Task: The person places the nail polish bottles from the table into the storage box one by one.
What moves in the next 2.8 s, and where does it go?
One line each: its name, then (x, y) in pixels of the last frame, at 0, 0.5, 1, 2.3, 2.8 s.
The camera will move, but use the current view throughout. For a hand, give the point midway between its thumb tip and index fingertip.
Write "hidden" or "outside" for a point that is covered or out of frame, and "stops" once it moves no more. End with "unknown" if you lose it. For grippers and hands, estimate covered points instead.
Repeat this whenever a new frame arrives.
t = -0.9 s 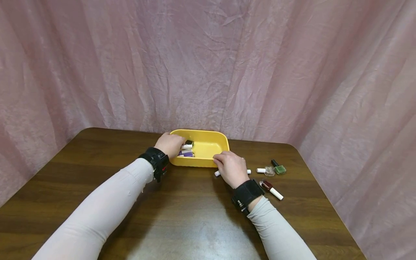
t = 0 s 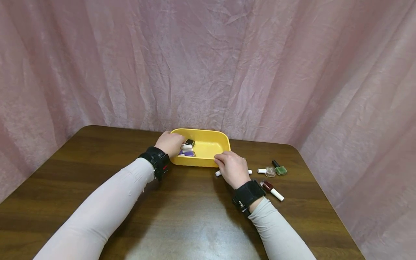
left hand: (179, 146) (185, 144) (189, 148) (184, 154) (183, 155)

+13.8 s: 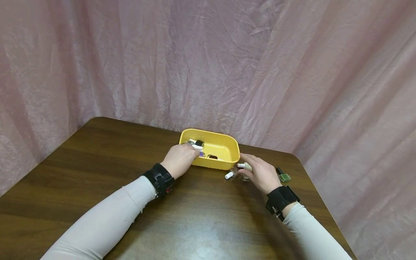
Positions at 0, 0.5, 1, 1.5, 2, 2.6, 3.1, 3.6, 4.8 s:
gold glitter nail polish bottle: (246, 178) (246, 178) (246, 178) (249, 177) (248, 177) (249, 177) (250, 176) (248, 169) (229, 154)
right hand: (237, 163) (243, 172) (247, 177) (249, 178) (250, 178) (250, 179) (251, 178) (249, 172) (231, 156)

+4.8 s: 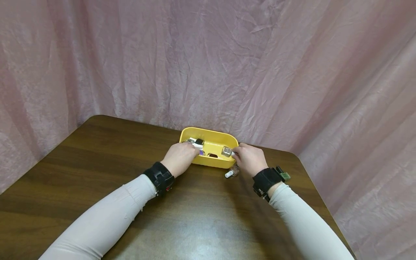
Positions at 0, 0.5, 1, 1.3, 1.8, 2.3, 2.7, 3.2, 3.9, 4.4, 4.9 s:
gold glitter nail polish bottle: (229, 152) (224, 150) (222, 149) (220, 149) (218, 149) (216, 148) (214, 147) (213, 149) stops
right hand: (231, 155) (226, 153) (223, 152) (221, 152) (220, 152) (219, 151) (216, 151) (215, 151) (216, 153) (217, 154) (214, 148)

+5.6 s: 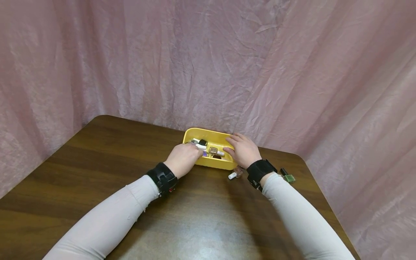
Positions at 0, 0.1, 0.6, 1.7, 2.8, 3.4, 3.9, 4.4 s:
clear pinkish glitter nail polish bottle: (278, 178) (278, 178) (278, 178) (278, 178) (278, 178) (276, 179) (276, 178) (271, 172)
right hand: (223, 144) (225, 144) (236, 149) (270, 164) (273, 179) (273, 179) (272, 177) (267, 172)

